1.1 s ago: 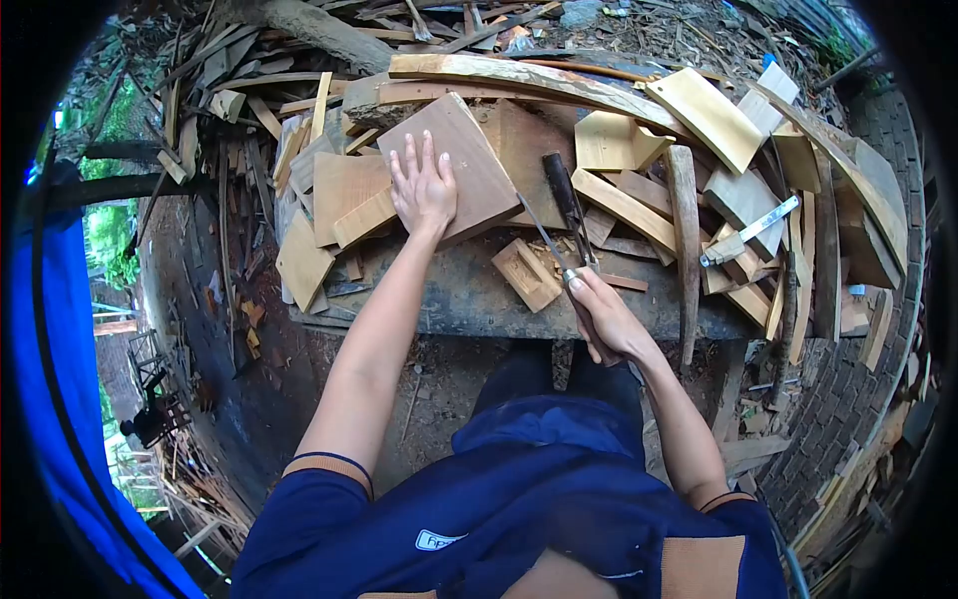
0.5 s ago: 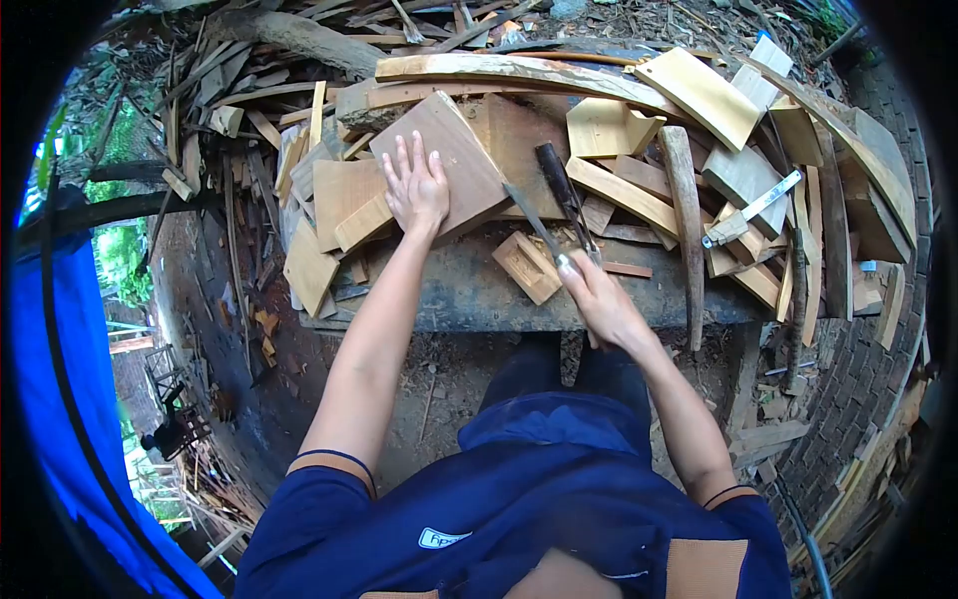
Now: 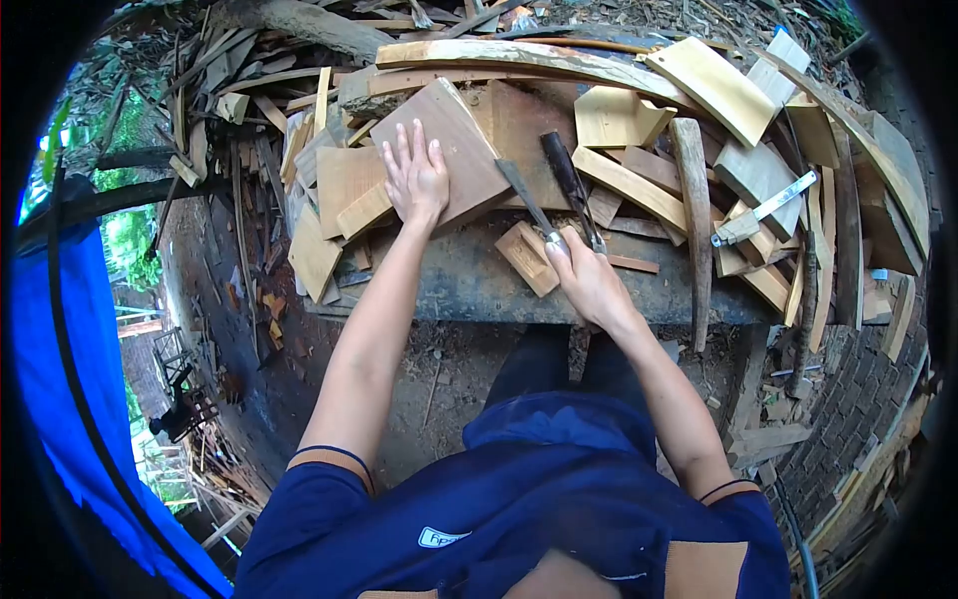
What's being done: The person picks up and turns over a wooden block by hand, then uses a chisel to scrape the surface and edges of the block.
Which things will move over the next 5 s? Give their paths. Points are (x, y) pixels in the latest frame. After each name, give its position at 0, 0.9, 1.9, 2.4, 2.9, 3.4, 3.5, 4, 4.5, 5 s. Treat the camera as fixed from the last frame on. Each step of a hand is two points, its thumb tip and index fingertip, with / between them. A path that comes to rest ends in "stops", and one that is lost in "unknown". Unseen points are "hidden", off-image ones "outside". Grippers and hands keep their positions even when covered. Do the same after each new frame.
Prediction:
wide flat-bladed chisel: (551, 237) (536, 210) (522, 172) (505, 152) (532, 187) (532, 190) (534, 207) (525, 180) (507, 150) (532, 183)
right hand: (552, 247)/(559, 243) (535, 221)/(546, 223) (517, 176)/(531, 175) (506, 160)/(522, 163) (529, 197)/(546, 192) (532, 202)/(550, 200) (535, 219)/(551, 216) (523, 192)/(538, 190) (506, 161)/(525, 158) (529, 199)/(547, 190)

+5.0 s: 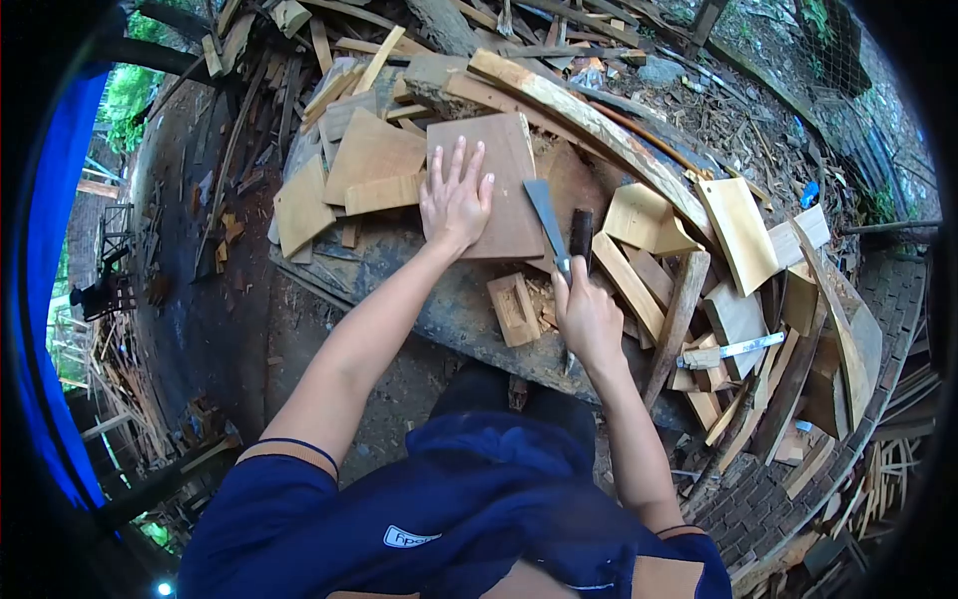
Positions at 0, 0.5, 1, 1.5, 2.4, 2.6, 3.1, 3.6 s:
wide flat-bladed chisel: (564, 262) (560, 254) (557, 275) (555, 216) (552, 197) (553, 200) (549, 178) (583, 284)
right hand: (557, 276)/(573, 273) (555, 272)/(572, 271) (552, 284)/(567, 287) (548, 229)/(566, 228) (546, 202)/(559, 206) (549, 201)/(562, 204) (545, 184)/(561, 189) (579, 294)/(589, 292)

